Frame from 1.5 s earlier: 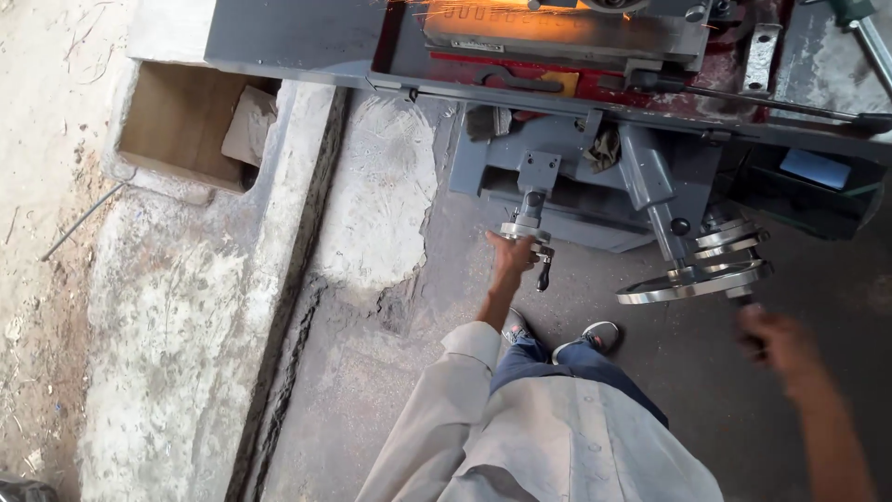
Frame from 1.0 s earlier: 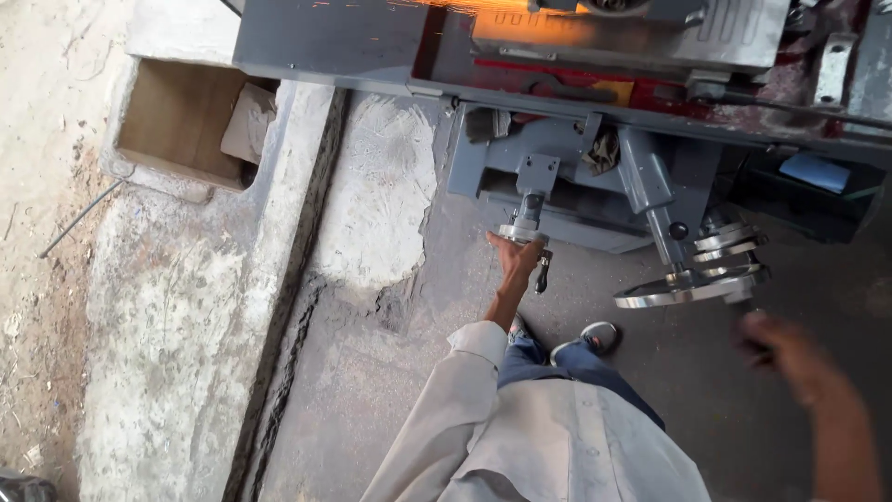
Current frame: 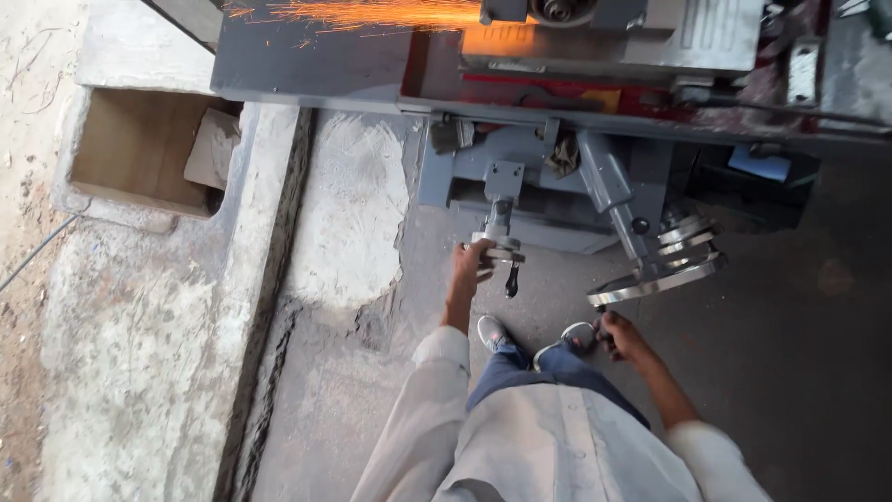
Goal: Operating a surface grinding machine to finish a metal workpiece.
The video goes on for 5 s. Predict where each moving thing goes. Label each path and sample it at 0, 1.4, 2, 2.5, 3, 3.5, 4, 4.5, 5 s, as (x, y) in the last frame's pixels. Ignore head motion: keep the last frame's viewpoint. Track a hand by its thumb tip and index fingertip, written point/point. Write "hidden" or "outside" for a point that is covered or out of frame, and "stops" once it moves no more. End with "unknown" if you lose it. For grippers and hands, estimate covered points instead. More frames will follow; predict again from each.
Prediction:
large chrome handwheel with black handle: (656, 279) (642, 268) (655, 275) (655, 267) (659, 271) (654, 271) (659, 277) (661, 270) (657, 267)
left hand: (491, 239)/(482, 242) (495, 259)/(448, 241) (499, 258)/(456, 237) (492, 255)/(462, 236) (488, 253)/(478, 246) (517, 239)/(464, 235) (505, 239)/(461, 237) (494, 237)/(467, 234) (515, 237)/(457, 235)
right hand: (616, 307)/(609, 322) (694, 281)/(687, 302) (705, 284)/(706, 298) (740, 276)/(716, 296) (634, 292)/(632, 305) (616, 302)/(612, 312) (603, 312)/(597, 330) (674, 280)/(675, 294) (671, 280)/(675, 295)

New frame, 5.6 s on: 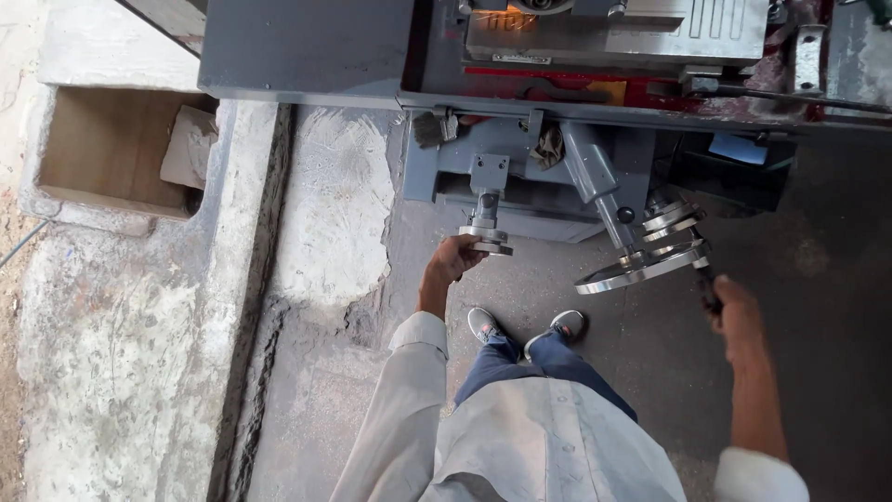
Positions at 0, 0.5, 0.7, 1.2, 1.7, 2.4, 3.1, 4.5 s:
left hand: (476, 236)/(481, 242) (487, 243)/(447, 243) (497, 246)/(441, 239) (499, 249)/(447, 244) (487, 248)/(445, 244) (500, 246)/(446, 240) (484, 243)/(463, 243) (477, 245)/(452, 242)
right hand: (716, 280)/(699, 301) (689, 278)/(682, 288) (612, 313)/(603, 331) (632, 319)/(619, 335) (691, 283)/(685, 299) (615, 303)/(617, 311) (630, 316)/(617, 337) (612, 317)/(608, 336)

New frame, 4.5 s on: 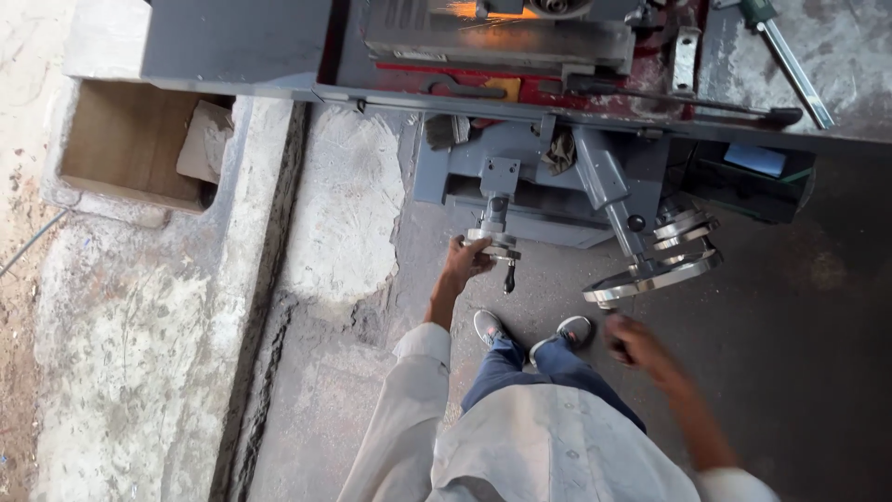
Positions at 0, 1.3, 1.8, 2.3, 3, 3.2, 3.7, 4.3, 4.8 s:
left hand: (485, 240)/(462, 237) (498, 237)/(466, 236) (502, 240)/(453, 237) (503, 246)/(449, 241) (473, 236)/(462, 232) (479, 238)/(462, 235) (510, 244)/(455, 240) (484, 237)/(489, 241) (480, 236)/(481, 243)
right hand: (621, 315)/(617, 334) (745, 274)/(724, 293) (657, 290)/(659, 308) (644, 296)/(640, 307) (663, 306)/(657, 328) (683, 280)/(688, 290) (689, 278)/(687, 293) (743, 272)/(723, 290) (678, 279)/(680, 284)

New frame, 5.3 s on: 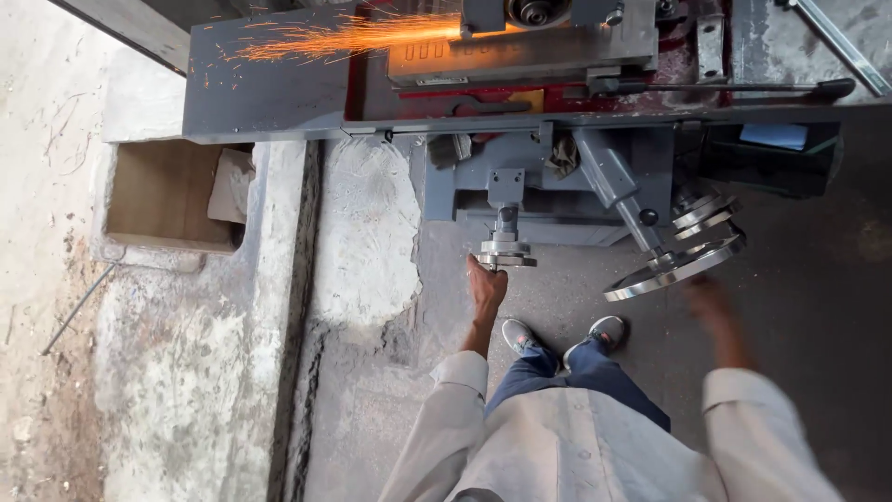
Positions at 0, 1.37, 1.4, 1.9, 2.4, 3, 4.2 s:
left hand: (499, 273)/(469, 254) (526, 251)/(471, 251) (527, 250)/(472, 251) (515, 252)/(491, 251) (510, 249)/(482, 251) (523, 257)/(472, 256) (526, 253)/(469, 251)
right hand: (685, 284)/(686, 286) (735, 269)/(737, 272) (713, 272)/(719, 273) (779, 267)/(760, 289) (672, 291)/(675, 299) (703, 273)/(707, 283) (734, 278)/(727, 301)

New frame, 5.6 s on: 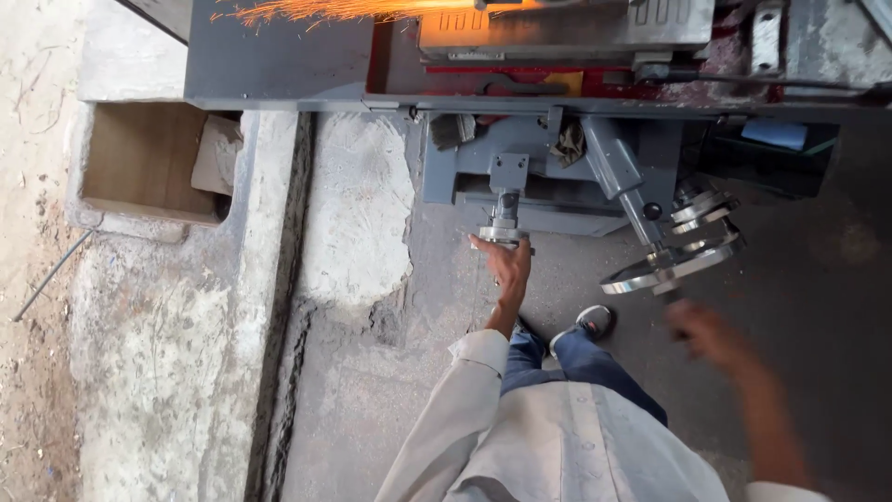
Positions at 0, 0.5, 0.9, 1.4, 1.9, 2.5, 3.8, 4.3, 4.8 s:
left hand: (523, 241)/(466, 236) (529, 236)/(472, 235) (503, 233)/(473, 233) (525, 236)/(468, 235) (527, 235)/(474, 233) (509, 231)/(496, 233) (504, 230)/(488, 231) (526, 237)/(468, 235) (525, 236)/(469, 234)
right hand: (681, 298)/(671, 312) (701, 299)/(695, 316) (694, 302)/(688, 319) (697, 298)/(699, 327) (695, 298)/(676, 323) (640, 295)/(634, 310) (716, 289)/(705, 316) (702, 292)/(692, 319) (692, 294)/(676, 324)

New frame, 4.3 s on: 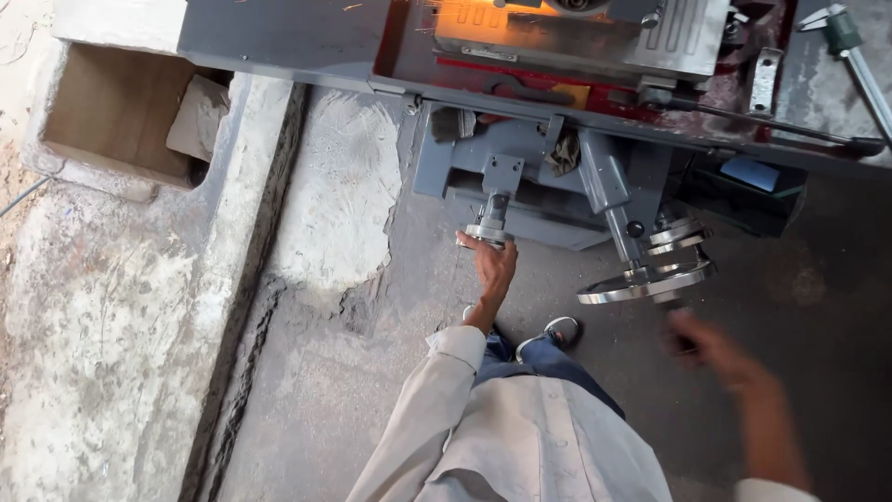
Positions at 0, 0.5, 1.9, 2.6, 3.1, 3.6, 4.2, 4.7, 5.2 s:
left hand: (510, 241)/(453, 234) (509, 240)/(454, 233) (488, 261)/(452, 236) (486, 240)/(455, 234) (512, 242)/(456, 235) (500, 243)/(463, 234) (499, 236)/(454, 230) (507, 242)/(450, 233) (497, 238)/(467, 232)
right hand: (672, 307)/(660, 332) (664, 308)/(646, 336) (712, 300)/(701, 312) (679, 290)/(682, 295) (695, 290)/(695, 297) (741, 292)/(717, 311) (659, 290)/(656, 307) (635, 293)/(633, 306) (598, 317)/(593, 337)

